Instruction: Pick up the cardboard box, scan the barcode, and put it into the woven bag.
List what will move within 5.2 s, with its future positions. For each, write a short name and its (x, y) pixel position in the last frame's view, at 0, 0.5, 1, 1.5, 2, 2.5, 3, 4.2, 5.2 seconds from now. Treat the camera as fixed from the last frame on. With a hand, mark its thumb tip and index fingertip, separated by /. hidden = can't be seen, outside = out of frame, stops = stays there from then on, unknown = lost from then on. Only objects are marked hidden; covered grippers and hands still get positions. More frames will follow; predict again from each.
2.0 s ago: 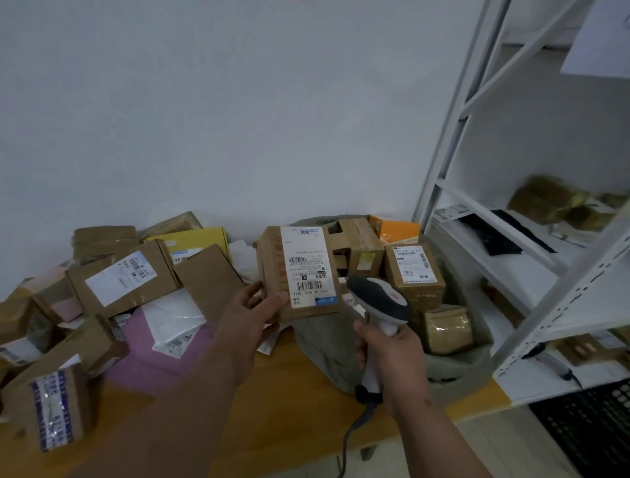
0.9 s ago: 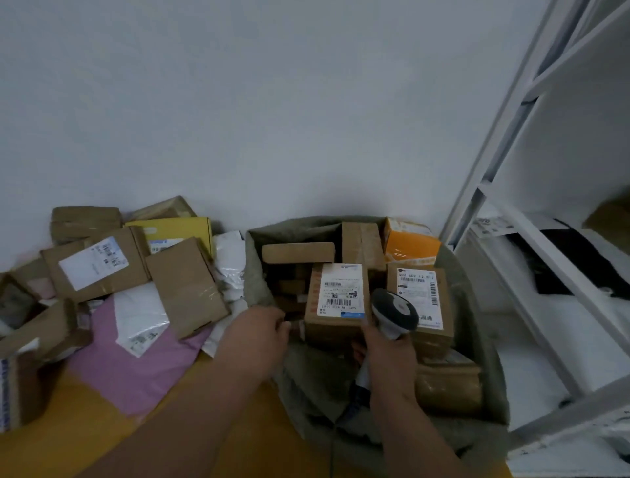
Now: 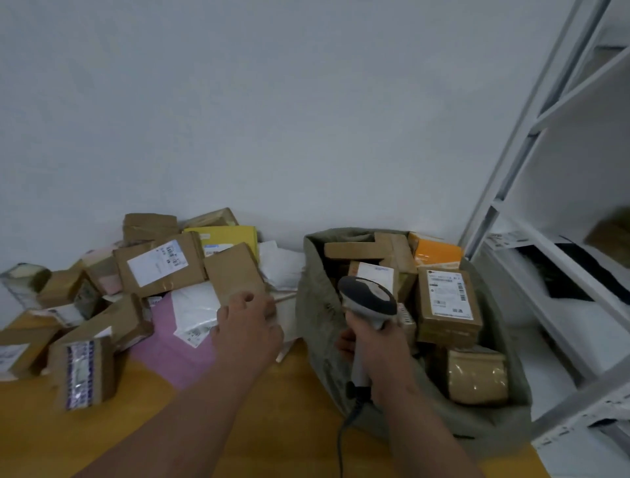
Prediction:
handheld barcode scanner: (366, 313) (199, 349) (138, 331) (112, 332) (145, 333) (222, 334) (270, 342) (353, 363) (483, 361)
small cardboard box with purple tape: (85, 373) (85, 373) (87, 372) (92, 372) (126, 349) (196, 332) (230, 302) (314, 308) (433, 370)
green woven bag: (408, 350) (408, 350) (408, 350) (408, 350) (408, 350) (408, 350) (408, 350) (408, 350) (389, 353)
left hand: (274, 321)/(271, 294) (85, 379)/(76, 366) (68, 361)/(46, 365) (59, 337)/(70, 347) (77, 359)/(93, 339) (151, 356)/(157, 338) (205, 335)/(206, 319) (282, 328)/(284, 311) (391, 396)/(364, 388)
right hand: (348, 314)/(346, 322) (179, 362)/(180, 369) (117, 342)/(124, 339) (92, 335)/(104, 327) (128, 334)/(130, 329) (204, 337)/(202, 341) (254, 348)/(249, 363) (327, 348)/(343, 343) (451, 359)/(463, 362)

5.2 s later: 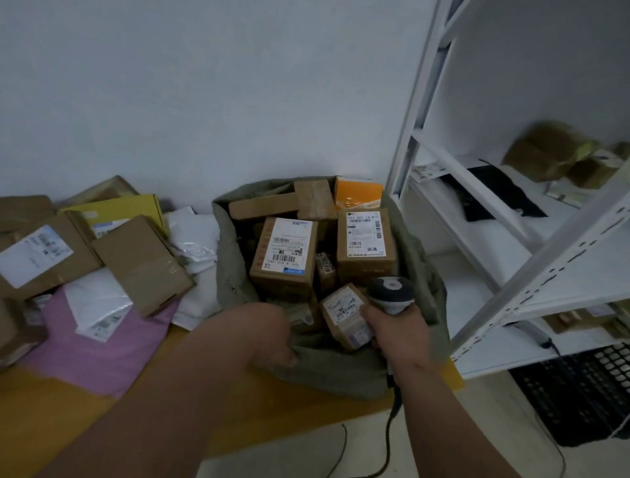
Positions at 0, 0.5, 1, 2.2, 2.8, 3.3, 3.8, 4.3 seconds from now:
handheld barcode scanner: (392, 299) (374, 307) (335, 283) (129, 276) (169, 245) (144, 273) (87, 329) (134, 334)
small cardboard box with purple tape: (348, 316) (337, 322) hidden (339, 301) stops
flat cardboard box with 010 label: (144, 265) (144, 265) (144, 265) (144, 265) (131, 263) (96, 276) outside (60, 330)
green woven bag: (330, 301) (333, 295) (340, 297) (367, 291) stops
left hand: (297, 355)/(271, 352) (292, 335)/(279, 343) (242, 313)/(246, 302) (61, 311)/(67, 305) (123, 272)/(121, 272) (82, 275)/(98, 278) outside (18, 373)/(24, 327)
right hand: (360, 304)/(376, 303) (345, 311)/(358, 316) (313, 293)/(322, 295) (116, 291)/(119, 294) (156, 250)/(168, 244) (126, 278)/(134, 279) (46, 335)/(88, 317) (106, 335)/(133, 315)

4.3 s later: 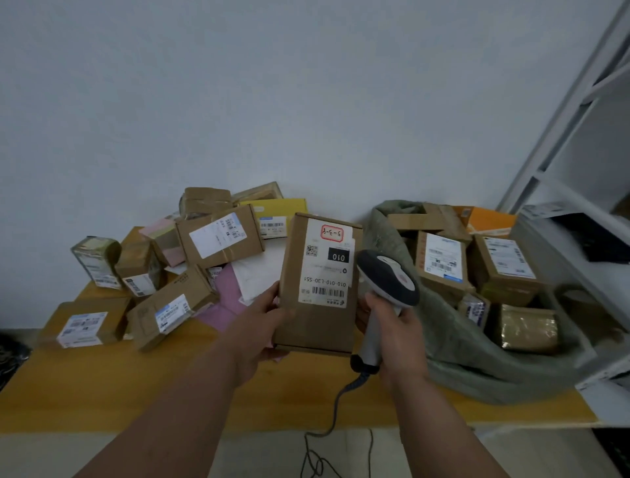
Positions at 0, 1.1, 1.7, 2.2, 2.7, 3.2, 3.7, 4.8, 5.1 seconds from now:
handheld barcode scanner: (384, 294) (511, 322) (523, 309) (580, 304) (547, 266) (556, 258) (469, 255) (192, 277) (140, 288)
cardboard box with red print and white-blue label: (442, 262) (442, 262) (442, 262) (442, 262) (438, 245) (438, 250) (427, 251) stops
flat cardboard box with 010 label: (319, 284) (401, 263) (416, 252) (501, 259) (486, 251) (488, 253) (486, 247) stops
left hand: (293, 309)/(290, 278) (402, 303)/(372, 274) (407, 275)/(385, 259) (481, 266)/(466, 245) (473, 250)/(461, 233) (462, 250)/(447, 234) (396, 258)/(385, 241) (136, 314)/(120, 310) (91, 324)/(66, 323)
right hand: (368, 290)/(377, 281) (496, 338)/(504, 357) (506, 299)/(513, 296) (539, 289)/(555, 291) (531, 256)/(527, 267) (543, 253)/(529, 265) (452, 256)/(450, 268) (177, 284)/(182, 297) (126, 296)/(135, 304)

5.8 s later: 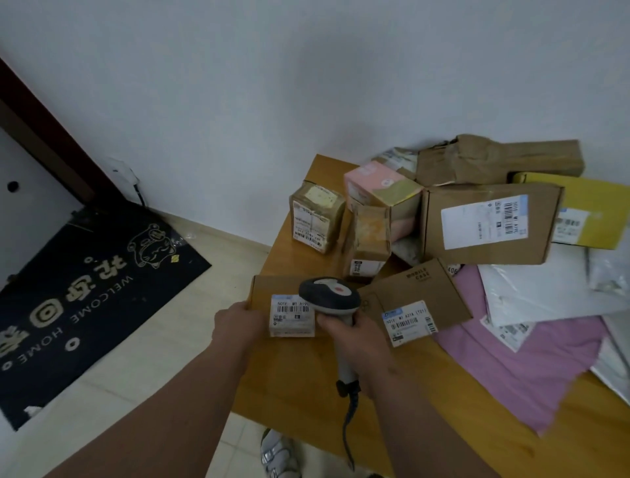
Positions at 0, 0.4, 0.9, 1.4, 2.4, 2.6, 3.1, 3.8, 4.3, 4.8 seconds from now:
handheld barcode scanner: (332, 307) (390, 324) outside outside outside outside outside outside outside outside
cardboard box with amber tape: (287, 307) (308, 314) (479, 309) (586, 295) outside outside outside outside outside outside
left hand: (271, 310)/(254, 305) (258, 321)/(255, 298) (416, 332)/(392, 293) (510, 312)/(491, 275) outside outside outside outside outside outside
right hand: (318, 310)/(327, 304) (367, 326)/(370, 326) (621, 443)/(620, 467) outside outside outside outside outside outside outside

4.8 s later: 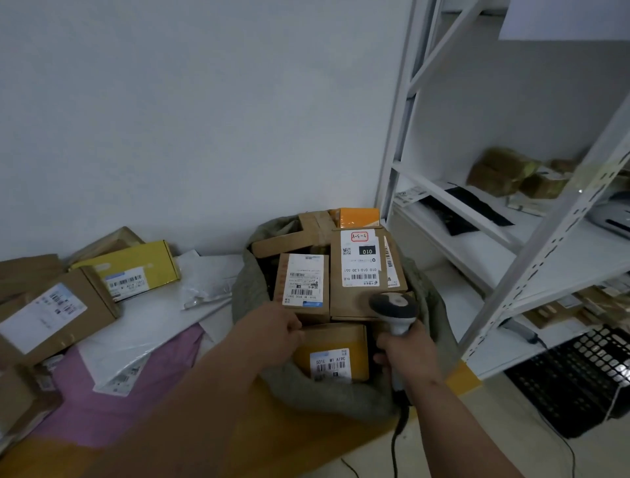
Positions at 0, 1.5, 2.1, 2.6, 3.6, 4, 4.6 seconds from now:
handheld barcode scanner: (394, 317) (32, 377) (38, 383) (37, 432) (92, 459) (149, 443) (261, 367)
flat cardboard mobile case box: hidden outside outside outside (70, 384) (107, 376) (181, 327)
left hand: (304, 329)/(303, 324) outside outside outside outside (29, 443)/(20, 408) (114, 376)/(104, 349)
right hand: (377, 341)/(384, 333) (10, 398)/(23, 394) (6, 407)/(27, 393) (6, 449)/(17, 439) outside (134, 473)/outside (237, 380)/(239, 391)

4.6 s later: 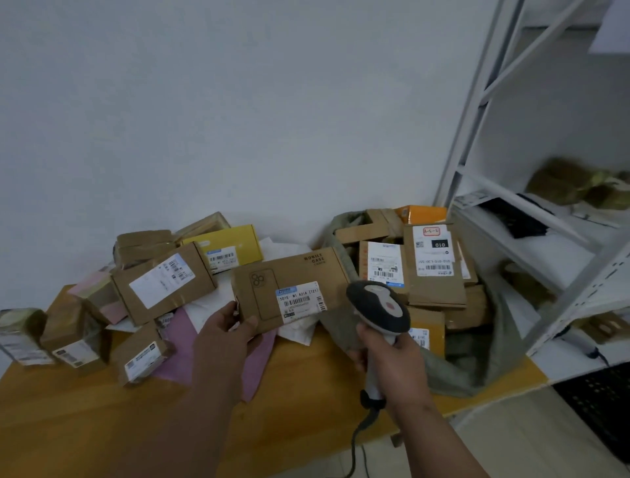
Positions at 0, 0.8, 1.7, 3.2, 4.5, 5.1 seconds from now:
handheld barcode scanner: (378, 319) (468, 280) (500, 238) (527, 150) (585, 88) (549, 134)
flat cardboard box with 010 label: (433, 264) (433, 264) (433, 264) (462, 202) hidden hidden
cardboard box with amber tape: (425, 332) (425, 332) (425, 332) (499, 233) (543, 189) (514, 204)
flat cardboard mobile case box: (292, 290) (403, 243) (412, 252) (440, 209) hidden hidden
green woven bag: (428, 310) (428, 310) (428, 310) (443, 267) (465, 245) (462, 247)
left hand: (254, 319)/(240, 299) (362, 239)/(365, 220) (386, 249)/(366, 234) (386, 167)/(372, 169) (412, 127)/(387, 130) (392, 190)/(358, 164)
right hand: (358, 327)/(360, 336) (441, 281)/(451, 278) (485, 249)/(483, 254) (509, 162)/(513, 161) (553, 103)/(567, 103) (530, 146)/(541, 148)

